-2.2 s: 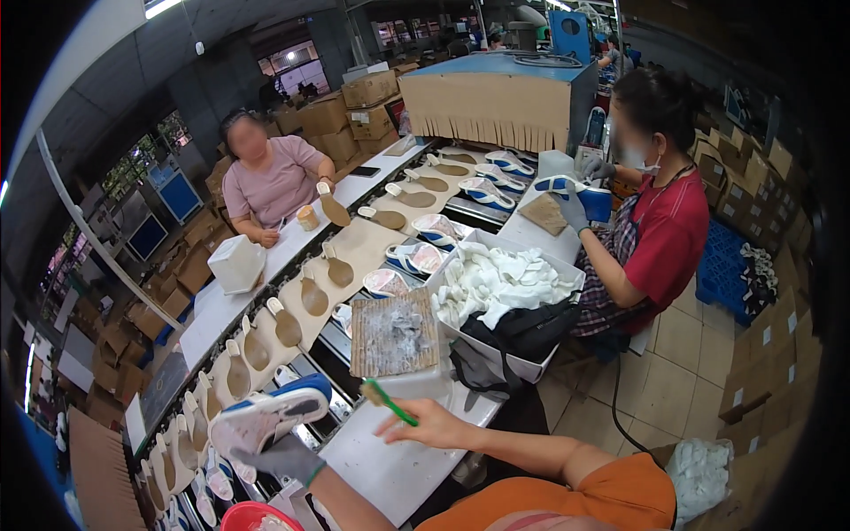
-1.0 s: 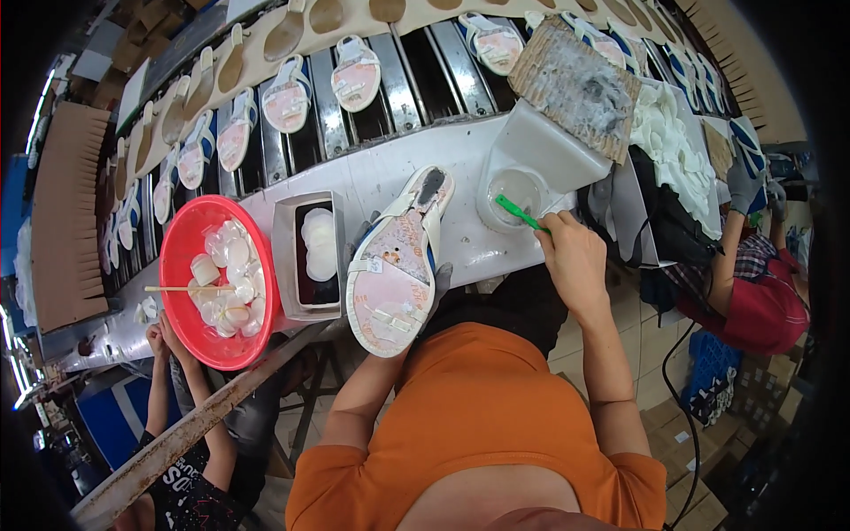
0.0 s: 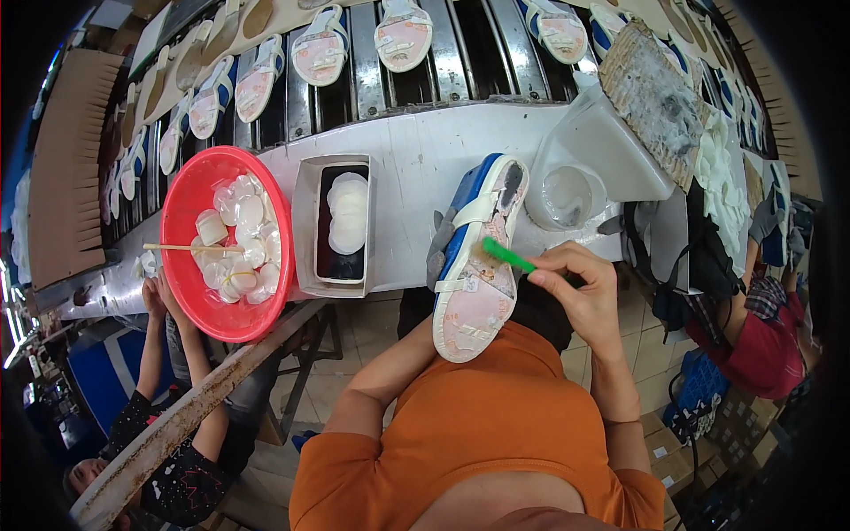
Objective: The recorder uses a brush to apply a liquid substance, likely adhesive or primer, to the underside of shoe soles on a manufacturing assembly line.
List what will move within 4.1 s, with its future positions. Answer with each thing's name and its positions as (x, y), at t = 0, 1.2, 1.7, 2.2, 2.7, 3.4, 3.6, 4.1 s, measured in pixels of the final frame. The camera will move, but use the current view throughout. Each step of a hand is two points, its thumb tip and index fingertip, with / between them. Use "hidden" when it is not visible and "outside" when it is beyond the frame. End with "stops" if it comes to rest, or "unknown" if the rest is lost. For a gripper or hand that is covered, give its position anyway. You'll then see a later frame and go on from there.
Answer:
blue and white wedge sandal: (479, 258) (477, 255) (483, 254) (487, 250) (481, 247) (486, 241) (475, 238) (459, 208)
green-handled brush: (511, 258) (528, 216) (510, 252) (509, 259) (476, 316) (488, 273) (487, 281) (507, 258)
left hand: (442, 237)/(495, 220) (433, 232)/(481, 212) (459, 247)/(494, 227) (482, 265)/(508, 245) (479, 254)/(494, 215) (489, 255)/(489, 203) (486, 257)/(474, 196) (495, 246)/(482, 201)
right hand: (534, 273)/(533, 259) (547, 223)/(551, 215) (532, 275)/(537, 262) (529, 295)/(532, 273) (519, 305)/(522, 292) (516, 307)/(523, 293) (514, 323)/(517, 310) (520, 296)/(522, 283)

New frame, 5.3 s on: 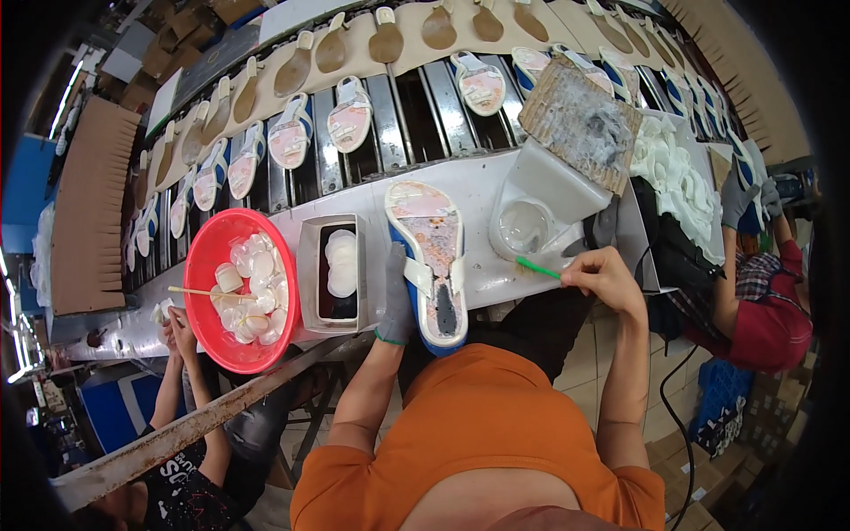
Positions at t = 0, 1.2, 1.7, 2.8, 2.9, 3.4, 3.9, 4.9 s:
blue and white wedge sandal: (430, 263) (488, 266) (479, 257) (456, 233) (453, 235) (452, 235) (444, 232) (390, 225)
green-handled brush: (541, 269) (525, 229) (518, 247) (502, 279) (499, 318) (500, 272) (475, 347) (513, 256)
left hand: (394, 244)/(428, 229) (464, 276)/(475, 237) (448, 251)/(468, 228) (423, 220)/(448, 210) (419, 220)/(443, 211) (418, 220)/(441, 210) (406, 211)/(436, 202) (344, 245)/(360, 202)
right hand: (562, 276)/(563, 278) (540, 235)/(550, 226) (542, 249)/(557, 236) (529, 287)/(539, 274) (525, 311)/(536, 299) (531, 288)/(542, 275) (509, 328)/(520, 312) (534, 273)/(545, 269)

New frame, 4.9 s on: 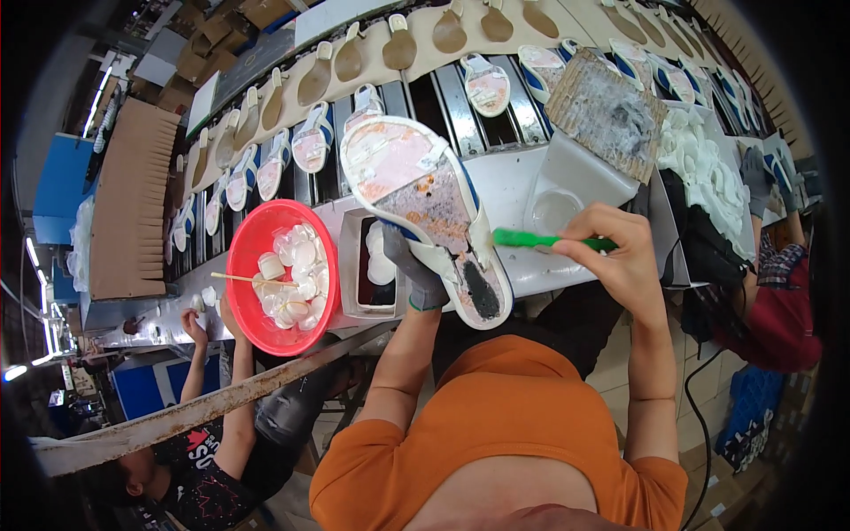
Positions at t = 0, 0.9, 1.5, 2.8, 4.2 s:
blue and white wedge sandal: (428, 215) (454, 215) (483, 218) (481, 223) (440, 222)
green-handled brush: (542, 240) (507, 165) (536, 204) (529, 188) (729, 152)
left hand: (384, 233)/(399, 194) (409, 218)/(430, 193) (445, 201)/(471, 196) (434, 208)/(460, 193) (402, 204)/(430, 182)
right hand: (562, 257)/(573, 254) (535, 184)/(546, 179) (557, 211)/(570, 203) (550, 200)/(563, 194) (701, 172)/(711, 169)

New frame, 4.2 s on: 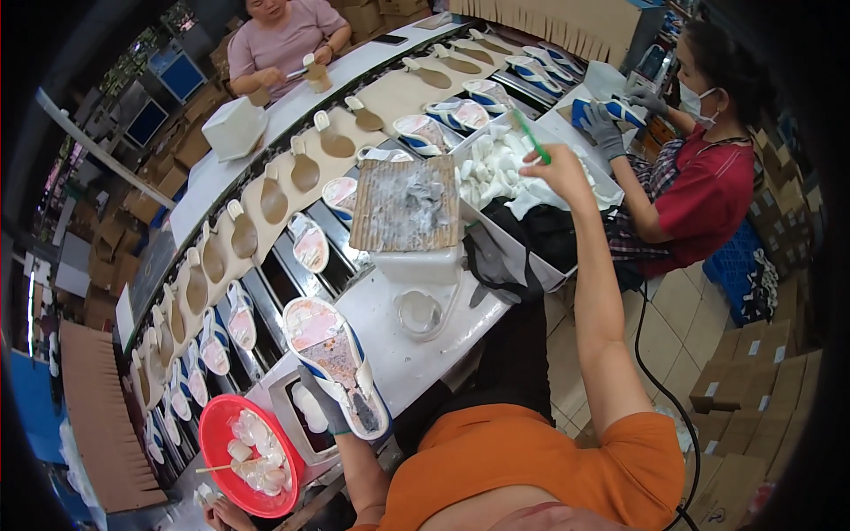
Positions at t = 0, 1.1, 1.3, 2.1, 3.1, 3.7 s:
blue and white wedge sandal: (335, 365) (364, 350) (356, 345) (356, 345) (376, 330) (360, 328)
green-handled brush: (533, 138) (529, 109) (526, 90) (389, 205) (353, 313) (369, 291)
white padding strip: hidden hidden hidden (404, 283) (386, 367) (373, 332)
left hand: (299, 367)/(314, 337) (325, 335)/(311, 316) (325, 324)/(302, 301) (403, 314)/(407, 320) (343, 330)/(352, 303) (325, 326)/(342, 300)
right hand: (517, 179)/(527, 166) (523, 132)/(530, 129) (512, 121)/(516, 119) (402, 242)/(407, 232) (371, 340)/(371, 322) (384, 305)/(378, 288)

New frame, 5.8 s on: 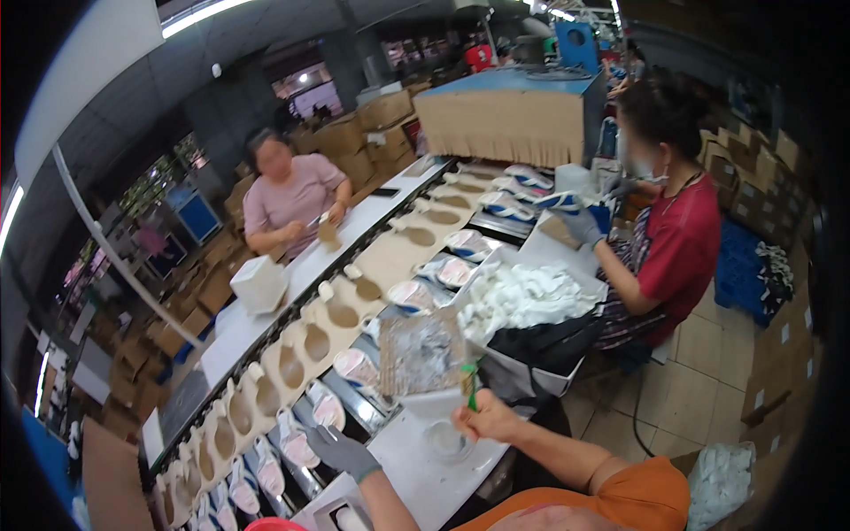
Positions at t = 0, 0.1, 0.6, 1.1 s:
green-handled brush: (470, 389) (462, 401) (461, 410) (486, 389)
left hand: (323, 432)/(308, 424) (335, 440)/(324, 424) (383, 462)/(374, 439) outside
right hand: (446, 414)/(463, 433) (439, 433)/(451, 447) (438, 443)/(450, 455) (459, 418)/(474, 431)

